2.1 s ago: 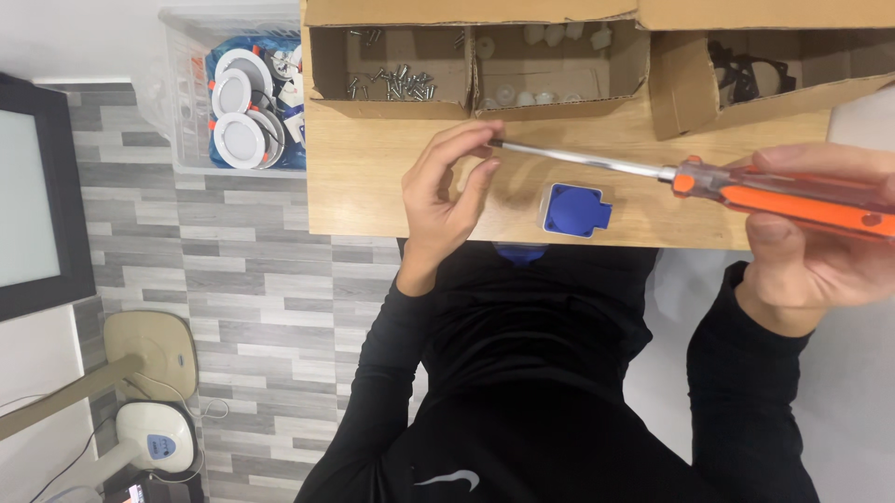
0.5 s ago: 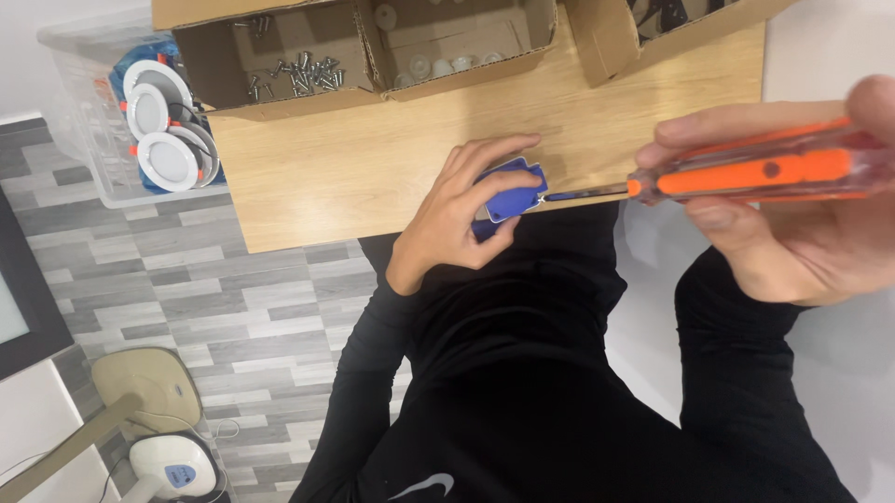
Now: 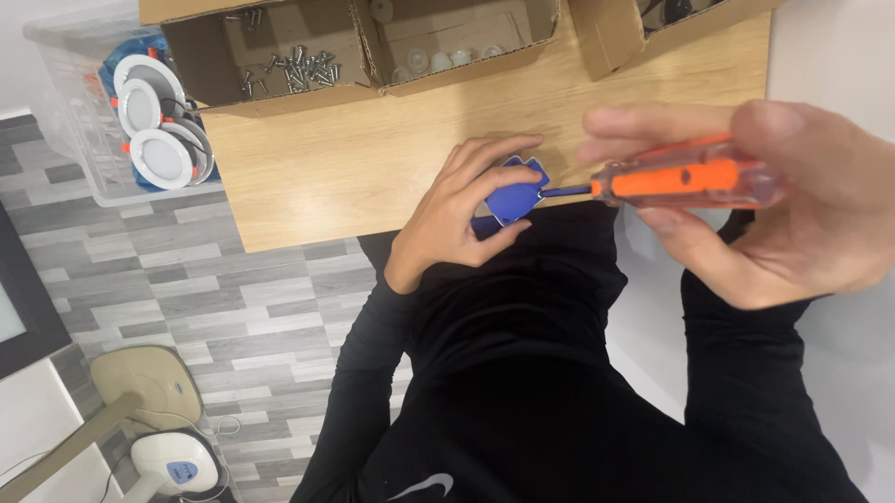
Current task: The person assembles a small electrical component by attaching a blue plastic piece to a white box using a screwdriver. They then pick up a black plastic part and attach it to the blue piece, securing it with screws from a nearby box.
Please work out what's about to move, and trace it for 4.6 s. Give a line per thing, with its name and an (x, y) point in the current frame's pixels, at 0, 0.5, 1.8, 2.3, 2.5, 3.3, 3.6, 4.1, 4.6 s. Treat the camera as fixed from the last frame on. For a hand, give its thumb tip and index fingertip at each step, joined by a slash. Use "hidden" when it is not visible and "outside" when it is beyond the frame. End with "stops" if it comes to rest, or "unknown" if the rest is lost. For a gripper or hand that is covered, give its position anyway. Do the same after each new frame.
orange-handled screwdriver: (643, 183) (647, 174) (655, 196) (647, 193) (641, 192) (634, 205) (647, 226) (634, 198) (633, 219)
right hand: (661, 230)/(602, 131) (623, 64)/(522, 130) (688, 207)/(662, 152) (601, 219)/(684, 147) (625, 233)/(669, 179) (606, 230)/(659, 162) (676, 258)/(591, 201) (564, 232)/(649, 159) (641, 207)/(590, 158)

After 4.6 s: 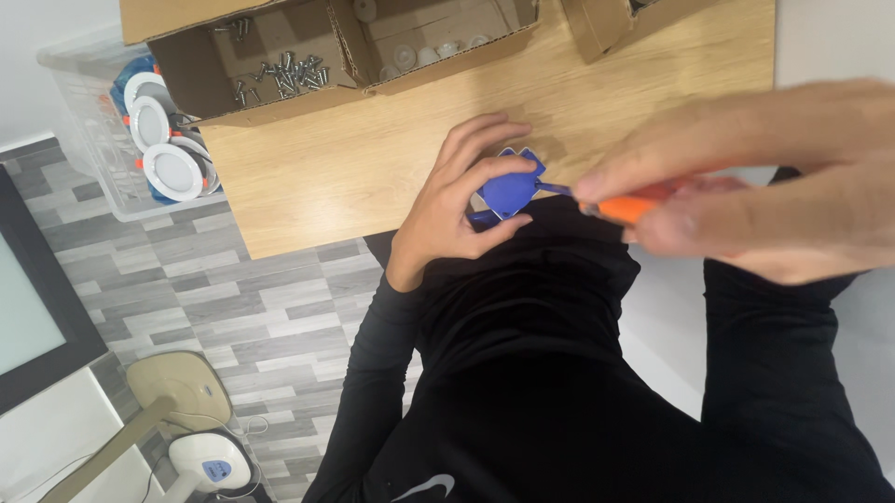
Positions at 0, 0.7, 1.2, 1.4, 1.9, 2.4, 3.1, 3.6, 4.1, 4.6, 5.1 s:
orange-handled screwdriver: (625, 208) (619, 172) (627, 129) (627, 123) (610, 132) (729, 95) (359, 24) (350, 24) (513, 37) (696, 121) (699, 131)
white box with blue lid: (509, 186) (504, 162) (501, 152) (500, 151) (503, 150) (500, 146) (484, 147) (487, 148) (482, 160) stops
small silver screw: (537, 184) (535, 158) (530, 140) (529, 139) (530, 138) hidden hidden hidden hidden hidden hidden
small silver screw: hidden hidden hidden hidden hidden hidden hidden hidden (271, 64) (418, 165) (414, 176)
left hand: (535, 215)/(535, 170) (530, 195)/(521, 141) (531, 188)/(509, 125) (533, 189)/(509, 126) (526, 179)/(511, 123) (530, 174)/(502, 122) (510, 172)/(487, 123) (507, 173)/(493, 127) (487, 203)/(448, 138) (406, 196)/(377, 157) (411, 183)/(401, 169)
right hand: (633, 195)/(577, 147) (618, 175)/(618, 132) (525, 172)/(641, 79) (600, 159)/(618, 61) (576, 151)/(605, 91) (769, 110)/(739, 94) (410, 41)/outside (373, 41)/(386, 6) (571, 39)/outside (809, 126)/(791, 91) (796, 134)/(791, 103)

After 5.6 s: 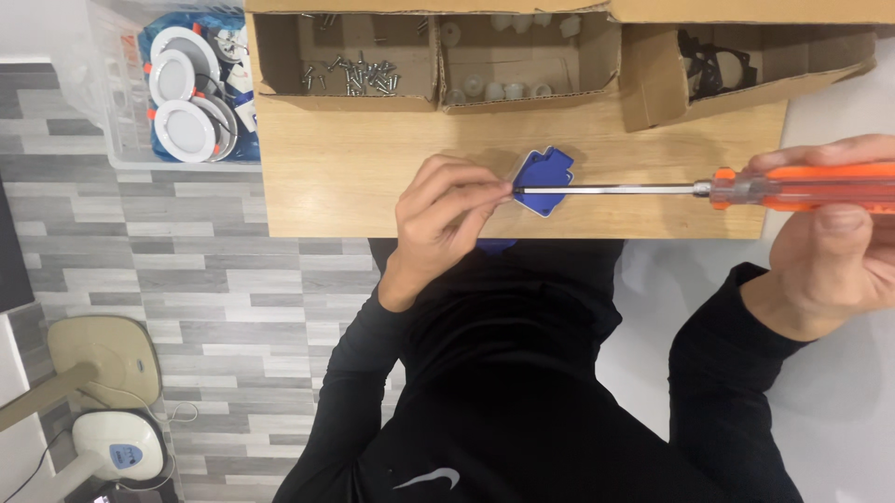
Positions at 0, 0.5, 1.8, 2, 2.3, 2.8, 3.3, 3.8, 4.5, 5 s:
orange-handled screwdriver: (748, 189) (775, 198) (716, 208) (723, 213) (705, 215) (704, 225) (715, 218) (713, 221) (688, 210) (729, 244)
white box with blue lid: (543, 182) (548, 180) (547, 192) (548, 193) (547, 195) (552, 194) (554, 195) (555, 196) (554, 204) (558, 208)
small silver screw: (510, 190) (577, 213) (576, 202) (584, 197) (576, 204) (584, 201) (609, 200) (623, 201) (633, 248) (642, 287)
left hand: (508, 193)/(508, 189) (549, 215)/(574, 174) (547, 223)/(573, 164) (545, 223)/(573, 164) (550, 222)/(571, 166) (556, 219)/(575, 162) (558, 219)/(579, 165) (564, 216)/(580, 165) (566, 225)/(583, 172) (568, 232)/(586, 179)
right hand: (846, 195)/(815, 158) (870, 191)/(834, 137) (669, 230)/(735, 182) (728, 249)/(828, 193) (719, 229)/(706, 188) (742, 239)/(686, 164) (667, 251)/(750, 175) (710, 246)/(725, 207) (602, 236)/(690, 150) (724, 248)/(740, 177)

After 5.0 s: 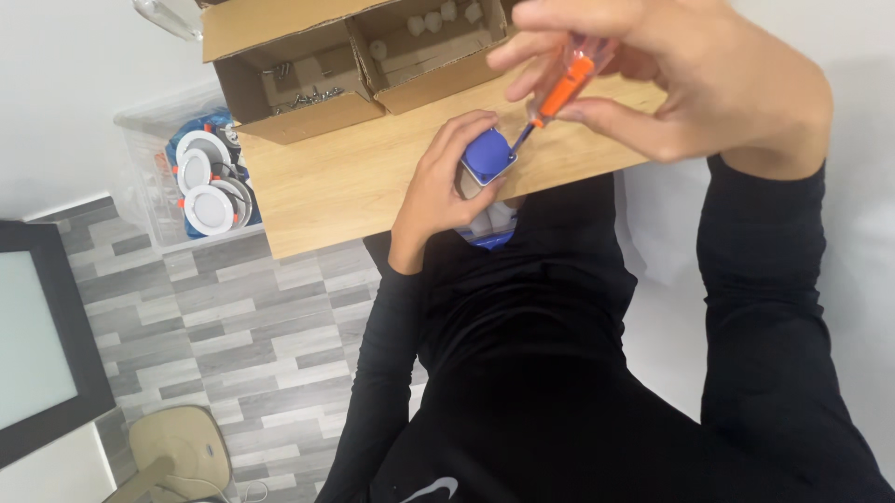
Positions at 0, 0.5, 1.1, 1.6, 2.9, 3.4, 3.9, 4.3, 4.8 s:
orange-handled screwdriver: (557, 92) (556, 87) (564, 91) (549, 91) (548, 76) (749, 123) (374, 46) (359, 48) (441, 27)
small silver screw: (510, 156) (510, 172) (526, 181) (535, 175) (490, 80) (500, 121) (499, 125) (497, 129) (496, 134)
left hand: (503, 176)/(498, 121) (502, 184)/(498, 129) (508, 184)/(501, 129) (511, 182)/(502, 127) (514, 164)/(486, 108) (515, 176)/(480, 110) (506, 179)/(464, 117) (500, 181)/(460, 118) (449, 170)/(418, 120)
right hand: (569, 105)/(516, 24) (491, 104)/(579, 76) (545, 128)/(522, 37) (511, 129)/(515, 32) (534, 123)/(567, 54) (760, 129)/(730, 134) (385, 77)/(425, 56) (360, 71)/(381, 52) (466, 22)/outside

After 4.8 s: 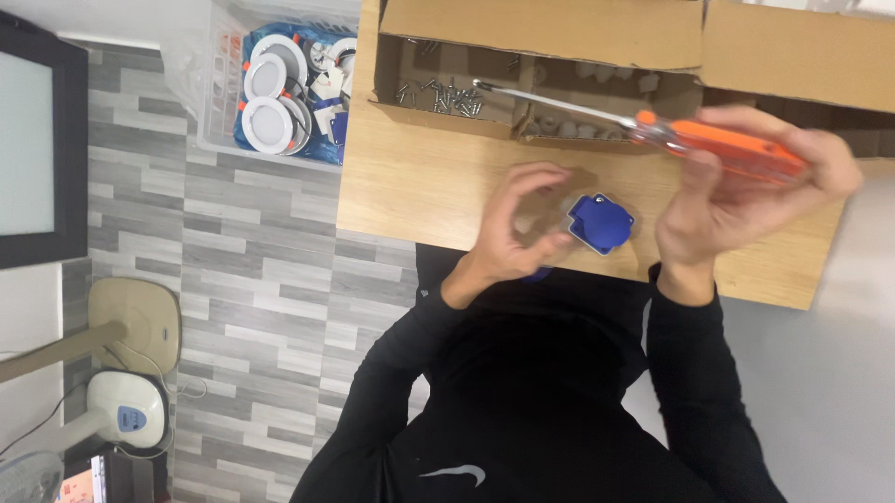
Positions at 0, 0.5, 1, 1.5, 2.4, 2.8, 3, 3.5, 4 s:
orange-handled screwdriver: (671, 136) (763, 236) (757, 261) (755, 286) (808, 288) (790, 267) (768, 266) (761, 267) (744, 299)
white box with blue lid: (600, 224) (600, 224) (600, 224) (600, 224) (592, 229) (591, 242) (594, 242) stops
small silver screw: (478, 84) (555, 178) (556, 218) (559, 244) (627, 254) (643, 248) (647, 247) stops
left hand: (570, 240)/(561, 177) (558, 205)/(549, 167) (563, 223)/(558, 207) (559, 240)/(559, 241) (596, 262)/(610, 224) (606, 278)/(612, 217) (610, 280)/(624, 216) (604, 269)/(626, 217) (609, 269)/(629, 215)
right hand: (705, 149)/(785, 135) (840, 261)/outside (825, 288)/(893, 263) (818, 325)/outside (876, 318)/(869, 270) (815, 282)/(829, 245) (782, 292)/(835, 230) (680, 277)/(820, 230) (764, 313)/(786, 295)

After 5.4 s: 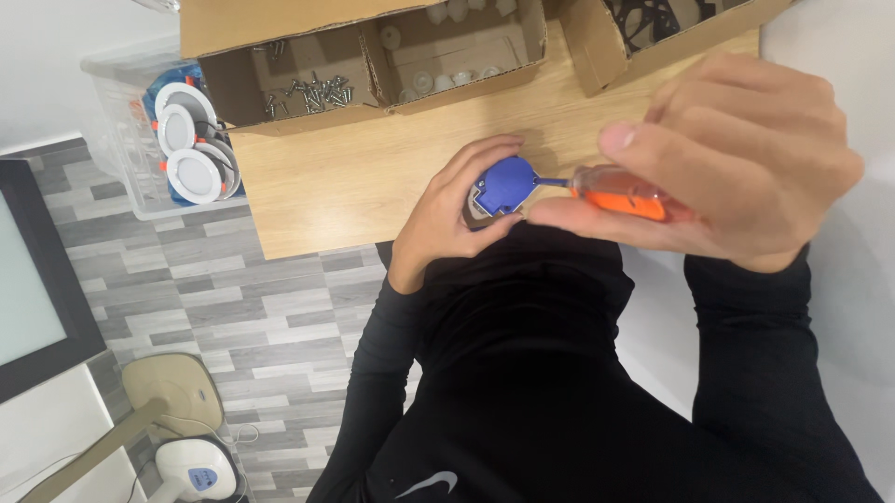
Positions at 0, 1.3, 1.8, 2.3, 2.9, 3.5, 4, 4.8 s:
orange-handled screwdriver: (601, 189) (607, 180) (604, 177) (596, 178) (603, 176) (598, 184) (605, 180) (595, 162)
white box with blue lid: (503, 186) (530, 179) (530, 179) (511, 190) (510, 188) (506, 202) (510, 210) (512, 210)
small silver screw: hidden (533, 149) (533, 149) (520, 152) (511, 155) hidden hidden hidden
small silver screw: (536, 180) (568, 174) (563, 177) (549, 186) (543, 187) (540, 237) (548, 239) (552, 231)
left hand: (523, 213)/(521, 151) (457, 211)/(461, 184) (483, 281)/(499, 264) (522, 233)/(514, 155) (519, 215)/(531, 170) (516, 223)/(529, 179) (522, 227)/(531, 183) (524, 227)/(530, 183)
right hand: (527, 204)/(614, 147) (601, 170)/(587, 137) (596, 168)/(582, 143) (533, 205)/(584, 123) (619, 198)/(578, 156) (603, 195)/(547, 133) (532, 192)/(617, 166) (535, 157)/(614, 142)

